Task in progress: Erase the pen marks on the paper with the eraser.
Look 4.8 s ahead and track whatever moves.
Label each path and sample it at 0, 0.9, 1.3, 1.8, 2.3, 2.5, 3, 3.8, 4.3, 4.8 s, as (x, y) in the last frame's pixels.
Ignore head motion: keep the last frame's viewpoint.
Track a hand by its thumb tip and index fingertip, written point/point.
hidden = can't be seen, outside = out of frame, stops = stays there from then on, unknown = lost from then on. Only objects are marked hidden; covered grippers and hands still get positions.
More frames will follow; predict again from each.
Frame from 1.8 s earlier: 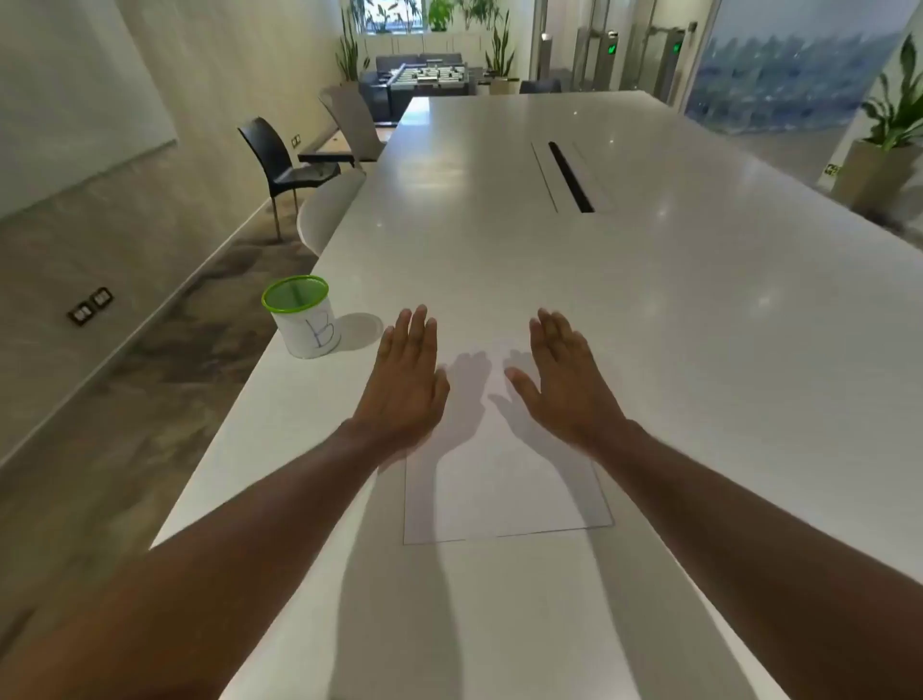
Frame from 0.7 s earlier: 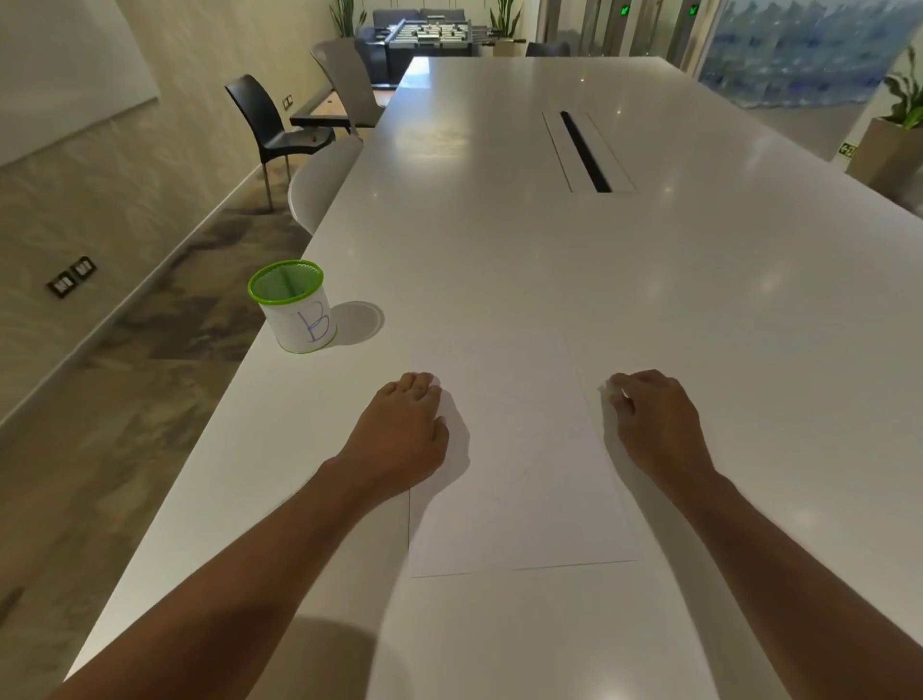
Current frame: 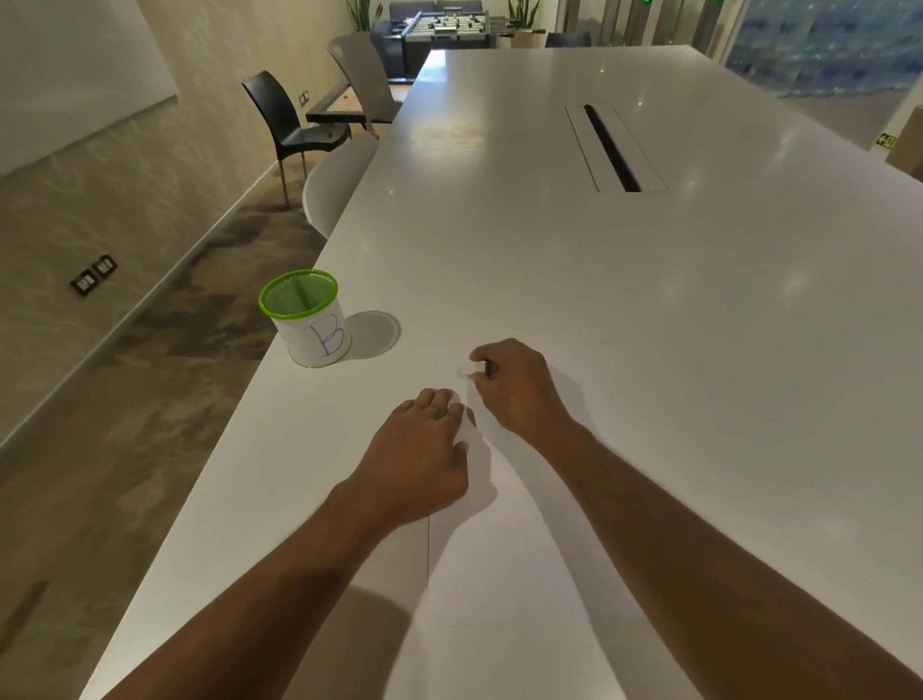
small white eraser: (475, 367) (459, 358) (471, 360) (512, 364) (512, 369) (490, 372) (507, 355) (504, 364) (543, 362) (519, 385)
left hand: (463, 443)/(463, 405) (466, 441)/(467, 402) (465, 441)/(465, 408) (462, 431)/(456, 401) (472, 414)/(471, 379) stops
right hand: (483, 373)/(474, 356) (467, 358)/(459, 343) (481, 360)/(472, 347) (521, 363)/(514, 351) (520, 369)/(518, 359) (495, 369)/(495, 369) (517, 350)/(521, 360) (514, 361)/(519, 368) (554, 360)/(554, 365) (526, 382)/(530, 390)

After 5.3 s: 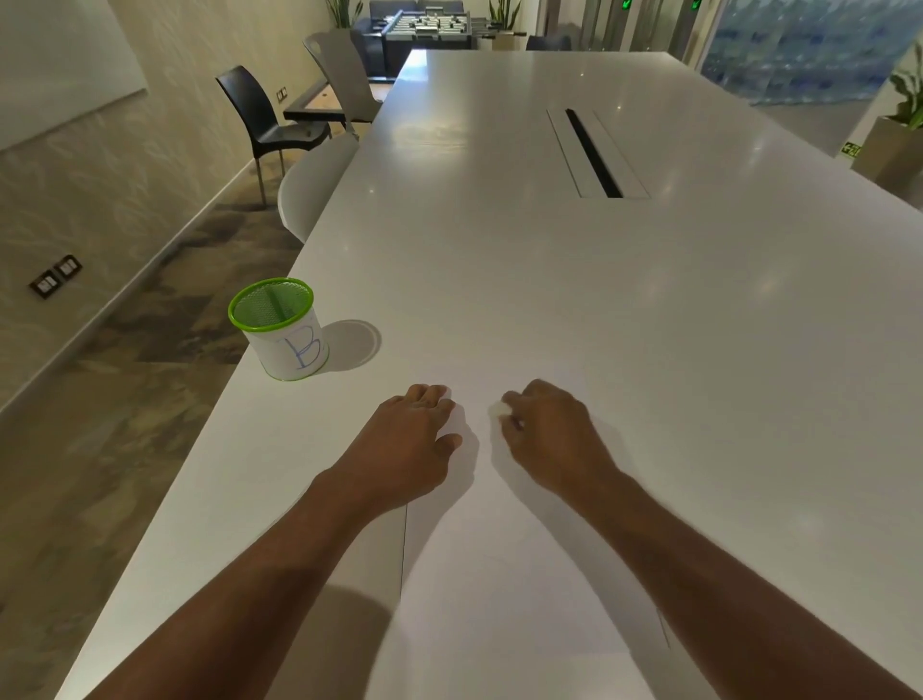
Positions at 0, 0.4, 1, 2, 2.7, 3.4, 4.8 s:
small white eraser: (500, 410) (525, 398) (494, 407) (542, 370) (546, 397) (548, 390) (509, 404)
left hand: (456, 430)/(454, 392) (456, 430)/(454, 393) (455, 434)/(452, 397) (456, 429)/(458, 394) (456, 431)/(458, 393) (463, 438)/(460, 393) (507, 446)/(484, 410)
right hand: (509, 410)/(516, 421) (533, 399)/(534, 401) (500, 408)/(505, 419) (554, 373)/(557, 382) (557, 393)/(551, 397) (563, 391)/(559, 396) (520, 406)/(523, 419)

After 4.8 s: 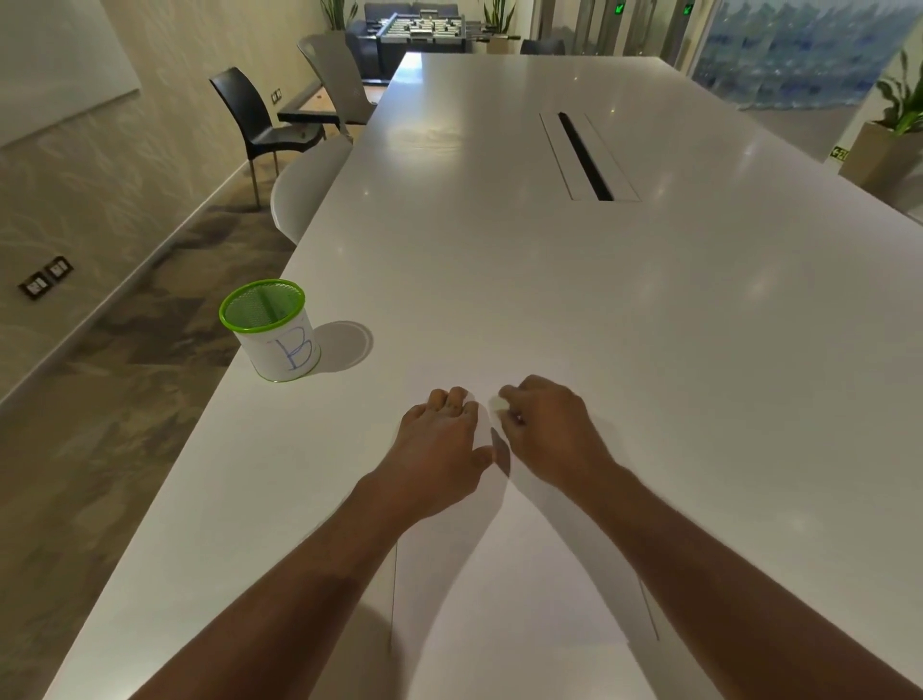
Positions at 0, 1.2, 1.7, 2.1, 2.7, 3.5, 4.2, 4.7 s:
small white eraser: (499, 404) (525, 376) (527, 370) (528, 369) (552, 366) (519, 422) (500, 439) (489, 430)
left hand: (497, 445)/(475, 410) (495, 446)/(481, 399) (494, 447)/(480, 400) (494, 444)/(480, 399) (494, 446)/(480, 400) (495, 446)/(481, 395) (441, 484)/(439, 411) (441, 485)/(439, 411)
right hand: (509, 407)/(512, 419) (542, 379)/(537, 384) (539, 371)/(540, 380) (538, 371)/(537, 384) (565, 367)/(564, 378) (523, 423)/(518, 437) (507, 442)/(513, 461) (499, 430)/(498, 438)

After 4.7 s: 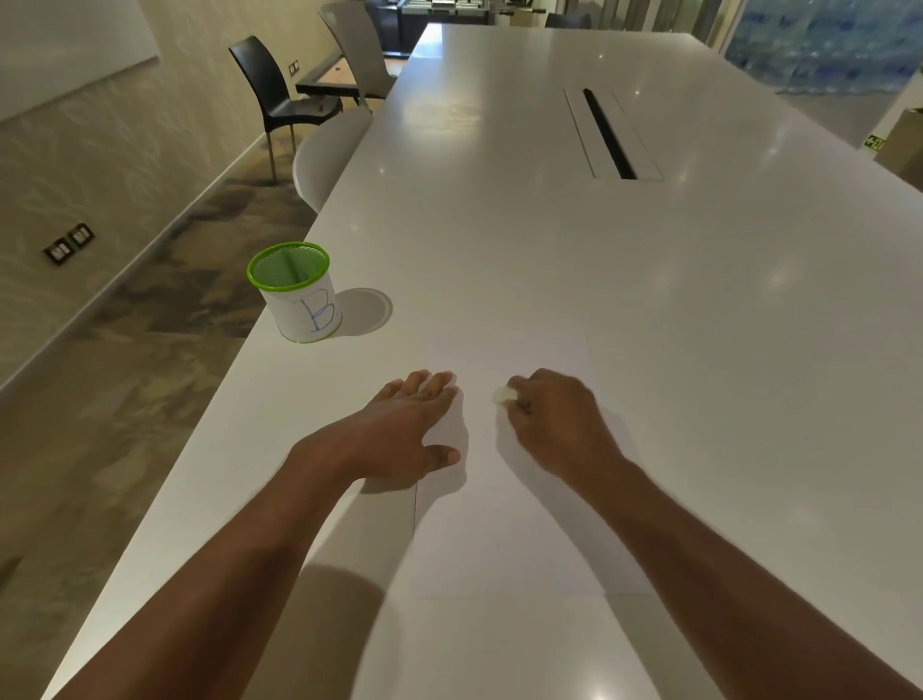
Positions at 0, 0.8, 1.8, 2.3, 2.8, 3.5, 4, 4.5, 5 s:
small white eraser: (505, 395) (507, 403) (508, 414) (524, 405) (494, 417) (470, 439) (514, 427) (520, 418) (491, 440)
left hand: (456, 446)/(456, 377) (456, 446)/(456, 377) (456, 446)/(456, 376) (438, 432)/(476, 393) (431, 430)/(475, 396) (435, 429)/(475, 395) (434, 432)/(477, 395) (478, 478)/(484, 401) (480, 478)/(491, 402)
right hand: (515, 396)/(513, 404) (514, 408)/(517, 419) (517, 420)/(520, 431) (536, 405)/(538, 418) (501, 419)/(504, 432) (471, 439)/(461, 443) (514, 428)/(510, 441) (525, 421)/(516, 433) (496, 445)/(484, 444)

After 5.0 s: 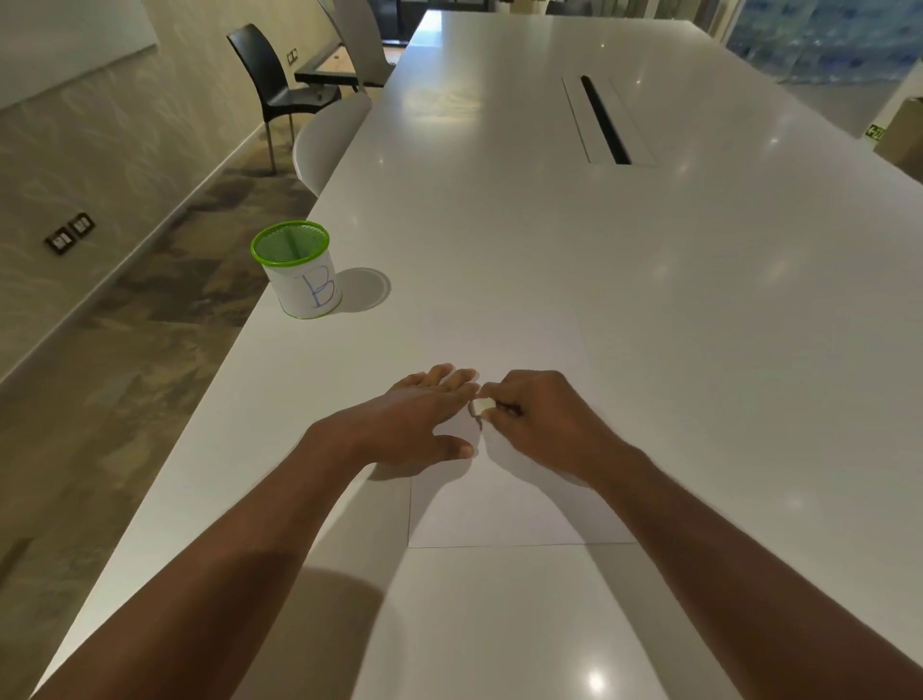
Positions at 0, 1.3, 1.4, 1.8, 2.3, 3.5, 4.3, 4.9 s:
small white eraser: (483, 406) (546, 442) (545, 443) (522, 460) (567, 423) (572, 400) (548, 411) (569, 389)
left hand: (473, 442)/(484, 372) (472, 442)/(481, 372) (487, 450)/(495, 378) (502, 473)/(507, 397) stops
right hand: (488, 410)/(476, 410) (546, 443)/(558, 461) (550, 444)/(557, 458) (527, 470)/(524, 476) (575, 431)/(581, 446) (583, 406)/(581, 415) (560, 419)/(555, 424) (584, 395)/(583, 410)

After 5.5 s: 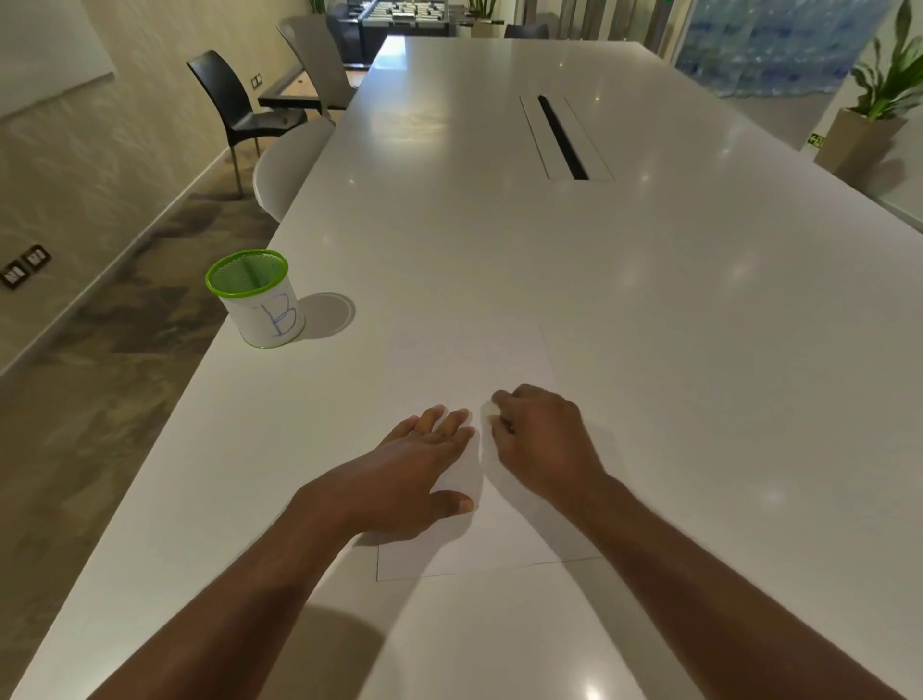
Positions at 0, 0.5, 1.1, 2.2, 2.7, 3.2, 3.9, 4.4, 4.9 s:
small white eraser: (492, 410) (496, 400) (530, 393) (523, 382) (509, 394) (509, 400) (545, 367) (528, 353) (526, 346)
left hand: (471, 492)/(476, 416) (472, 493)/(477, 414) (472, 491)/(476, 415) (470, 494)/(475, 417) (471, 494)/(476, 416) (509, 451)/(496, 386) (504, 455)/(518, 401) (506, 457)/(529, 410) (505, 457)/(529, 409)
right hand: (501, 412)/(502, 419) (508, 400)/(507, 405) (541, 394)/(541, 398) (535, 386)/(537, 397) (520, 399)/(520, 408) (514, 403)/(520, 421) (557, 366)/(561, 382) (543, 351)/(535, 351) (543, 344)/(531, 339)

